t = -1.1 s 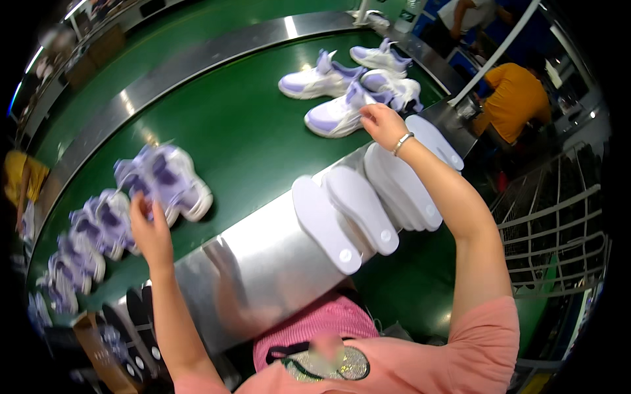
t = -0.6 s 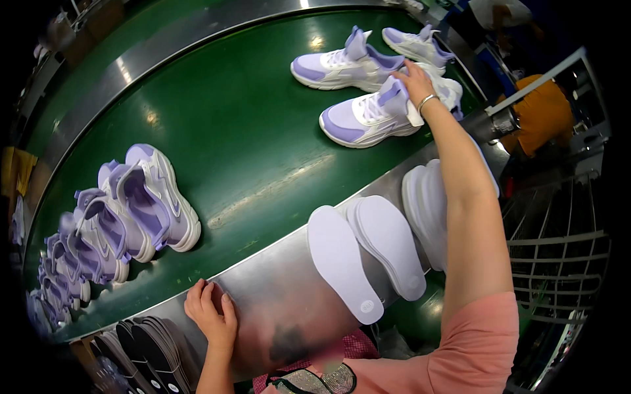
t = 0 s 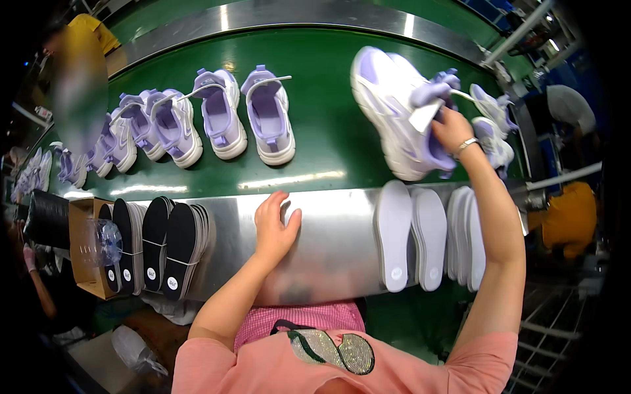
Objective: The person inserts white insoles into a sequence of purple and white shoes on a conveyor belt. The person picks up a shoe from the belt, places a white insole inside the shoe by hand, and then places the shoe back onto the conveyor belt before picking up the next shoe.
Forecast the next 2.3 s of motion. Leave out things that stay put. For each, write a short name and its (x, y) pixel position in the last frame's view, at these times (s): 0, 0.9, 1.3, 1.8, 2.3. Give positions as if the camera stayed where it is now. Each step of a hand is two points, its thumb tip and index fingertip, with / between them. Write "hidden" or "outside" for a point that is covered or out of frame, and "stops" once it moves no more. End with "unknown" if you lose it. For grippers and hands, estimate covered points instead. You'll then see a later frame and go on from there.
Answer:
purple and white sneaker: (392, 116) (292, 244) (298, 256) (303, 258) (306, 257)
purple and white sneaker: (422, 89) (336, 253) stops
white insole: (394, 234) (399, 225) (437, 207) (324, 281) (330, 282)
left hand: (301, 217)/(286, 195) (286, 228)/(279, 219) (298, 246)/(290, 231) (306, 253)/(297, 238) (308, 255)/(300, 238)
right hand: (428, 123)/(433, 118) (394, 232)/(411, 226) (432, 222)/(434, 224) (343, 302)/(345, 297) (345, 307)/(356, 298)

